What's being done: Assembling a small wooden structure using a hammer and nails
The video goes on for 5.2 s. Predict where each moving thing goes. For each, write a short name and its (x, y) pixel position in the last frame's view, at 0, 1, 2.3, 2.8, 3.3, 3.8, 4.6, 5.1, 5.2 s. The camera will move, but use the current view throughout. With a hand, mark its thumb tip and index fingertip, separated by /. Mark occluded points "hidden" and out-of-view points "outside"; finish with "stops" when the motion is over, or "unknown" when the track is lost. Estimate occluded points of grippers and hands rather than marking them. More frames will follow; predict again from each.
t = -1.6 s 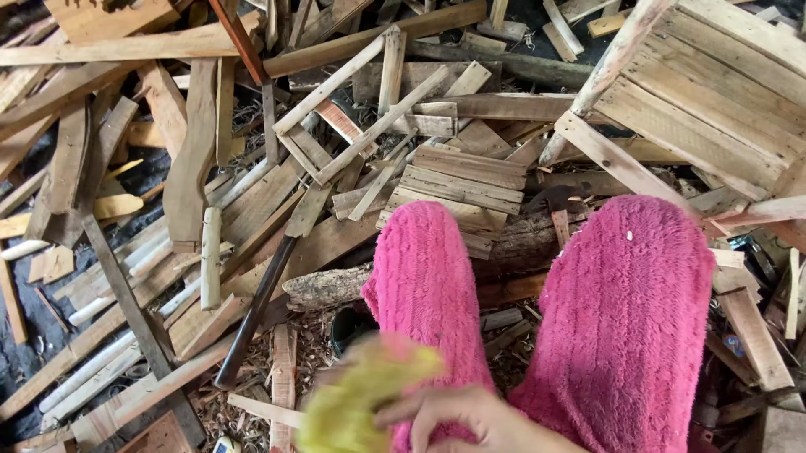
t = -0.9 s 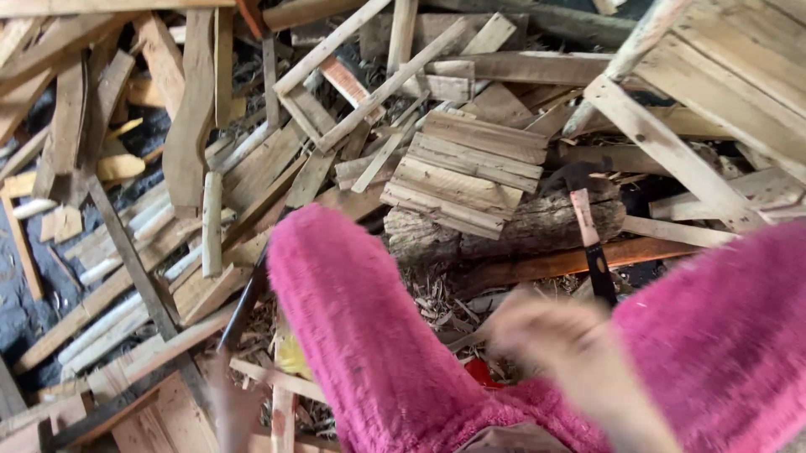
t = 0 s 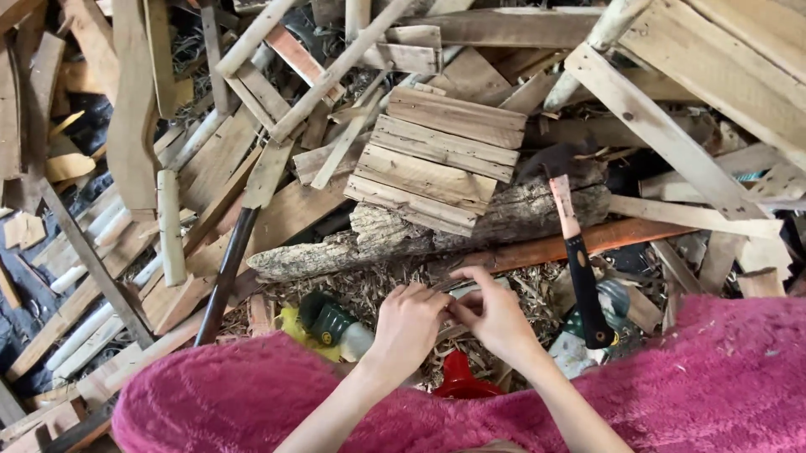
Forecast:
claw hammer with black grip: (574, 244) (574, 244) (574, 244) (574, 244) (580, 239) (571, 244) (402, 320) (411, 312) (415, 314)
left hand: (432, 311)/(442, 301) (396, 243)/(401, 235) (447, 214)/(442, 210) (449, 214)/(447, 209) (452, 219)/(452, 214) (457, 219)/(455, 213) (452, 219)/(452, 209) stops
right hand: (454, 308)/(450, 274) (477, 224)/(476, 225) (480, 227)/(483, 229) (480, 226)/(484, 228) (558, 223)/(576, 220) (571, 225)/(591, 226) (468, 283)/(459, 232) (471, 275)/(468, 224) (473, 275)/(469, 223)

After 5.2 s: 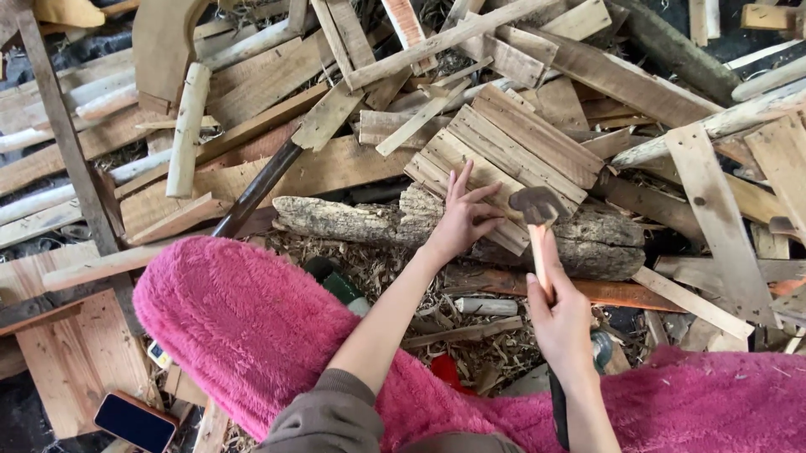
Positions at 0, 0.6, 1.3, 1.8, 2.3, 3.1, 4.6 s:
claw hammer with black grip: (549, 308) (555, 313) (554, 307) (560, 302) (580, 296) (579, 295) (556, 327)
left hand: (503, 225)/(502, 215) (502, 227)/(502, 210) (490, 233)/(503, 177) (504, 245)/(506, 174) (503, 233)/(512, 176) (489, 222)/(507, 176) (509, 223)/(503, 214)
right hand: (530, 285)/(546, 236) (539, 280)/(563, 238) (537, 274)/(554, 233) (541, 271)/(554, 232) (554, 268)/(559, 222) (554, 260)/(571, 218) (538, 280)/(543, 237)

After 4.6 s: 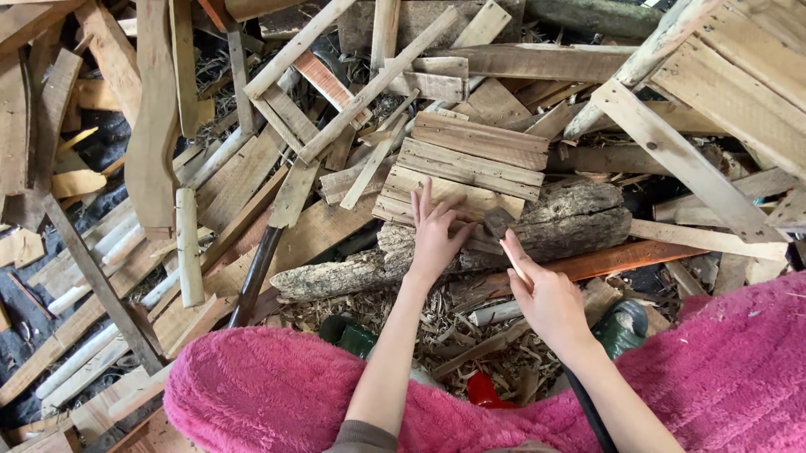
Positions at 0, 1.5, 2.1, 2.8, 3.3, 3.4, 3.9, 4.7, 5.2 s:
claw hammer with black grip: (548, 317) (527, 307) (527, 310) (528, 298) (535, 297) (527, 300) (527, 301) (535, 316) (531, 304)
small slatted wooden panel: (462, 176) (464, 172) (462, 176) (463, 171) (474, 165) stops
left hand: (479, 227)/(471, 220) (476, 233)/(473, 227) (464, 218)/(436, 186) (467, 210)/(391, 173) (482, 204)/(398, 170) stops
right hand: (511, 277)/(503, 234) (495, 263)/(491, 227) (494, 265)/(494, 228) (500, 258)/(496, 228) (503, 262)/(502, 231) (500, 262)/(500, 231) (502, 268)/(503, 246) (504, 274)/(506, 258) (504, 269)/(504, 249)

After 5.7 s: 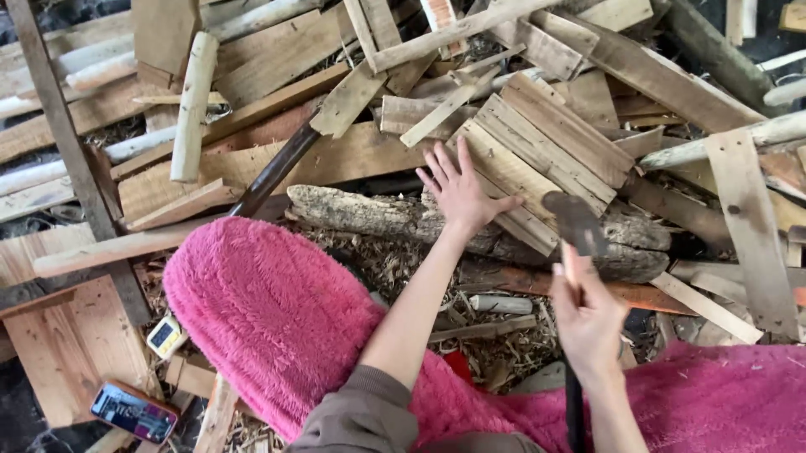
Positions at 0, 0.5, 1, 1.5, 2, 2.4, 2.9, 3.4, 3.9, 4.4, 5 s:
claw hammer with black grip: (573, 317) (571, 312) (605, 313) (604, 302) (593, 320) (598, 315) (591, 322) (578, 317) (565, 321) (558, 326) (571, 320)
left hand: (520, 205)/(457, 137) (521, 203)/(458, 132) (521, 203)/(462, 133) (520, 203)/(462, 137) (516, 205)/(459, 139) (517, 201)/(460, 136) (514, 202)/(459, 136) (513, 198)/(458, 131) (503, 179)/(461, 126) (503, 184)/(462, 133) (500, 186)/(458, 134)
right hand: (555, 275)/(559, 262) (558, 268)/(565, 239) (571, 239)/(579, 203) (581, 224)/(592, 186) (567, 233)/(577, 196) (574, 233)/(578, 200) (565, 247)/(567, 217) (545, 257)/(541, 232) (538, 263)/(536, 232) (537, 268)/(539, 237) (555, 265)/(557, 236)

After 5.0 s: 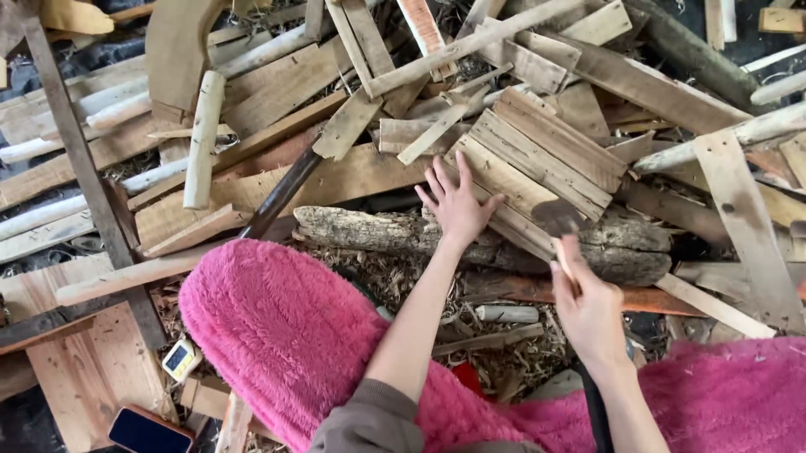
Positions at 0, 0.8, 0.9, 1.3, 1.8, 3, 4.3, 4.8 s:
claw hammer with black grip: (579, 327) (619, 351) (611, 346) (585, 323) (601, 360) stops
small slatted wooden panel: (531, 172) (522, 184) (508, 179) (523, 188) (506, 192) (623, 285) (557, 347) (500, 249)
left hand: (503, 201)/(460, 154) (465, 184)/(432, 154) (447, 173)/(421, 152) (460, 168)/(452, 166) (415, 182)/(412, 182) (447, 248)/(448, 257) (416, 255)/(421, 243) (417, 203)/(390, 180)
right hand: (560, 274)/(560, 246) (618, 294)/(647, 268) (620, 294)/(646, 276) (600, 282)/(630, 271) (686, 260)/(623, 231) (725, 289)/(682, 270) (665, 402)/(666, 405) (563, 266)/(555, 257)

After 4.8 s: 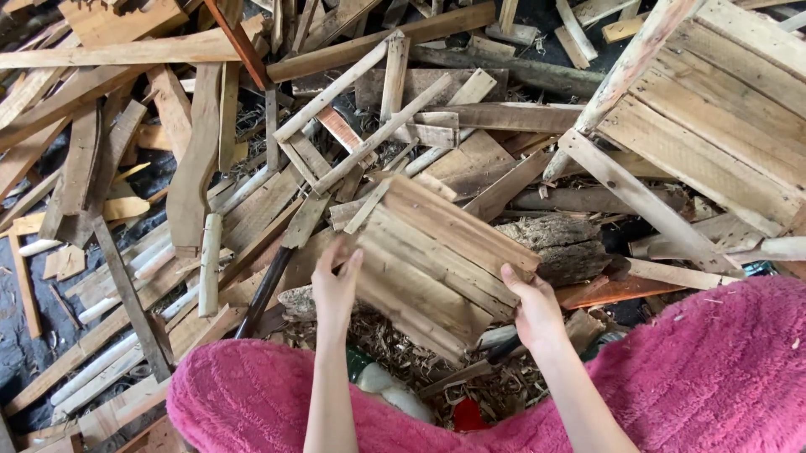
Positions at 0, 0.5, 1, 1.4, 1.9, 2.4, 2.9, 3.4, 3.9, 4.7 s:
yellow plastic bag: hidden hidden hidden (309, 338) (301, 365) (295, 384) (267, 379) (211, 370) (542, 280) (498, 290)
small slatted wooden panel: (435, 264) (459, 236) (447, 237) (475, 229) (472, 229) (466, 230) (458, 227) stops
left hand: (359, 247)/(342, 237) (382, 253)/(363, 236) (385, 258)/(370, 245) (360, 257)/(353, 249) (179, 332)/(166, 318) (323, 415)/(265, 382) (290, 373)/(294, 368) (213, 338)/(180, 338) (506, 306)/(538, 256) (476, 247)/(463, 240)
right hand: (504, 266)/(507, 262) (506, 259)/(511, 270) (485, 258)/(507, 269) (516, 247)/(532, 256) (524, 251)/(528, 249) (531, 261)/(540, 254) (573, 262)/(614, 248) (511, 282)/(494, 268) (556, 251)/(506, 236) (528, 255)/(508, 243)

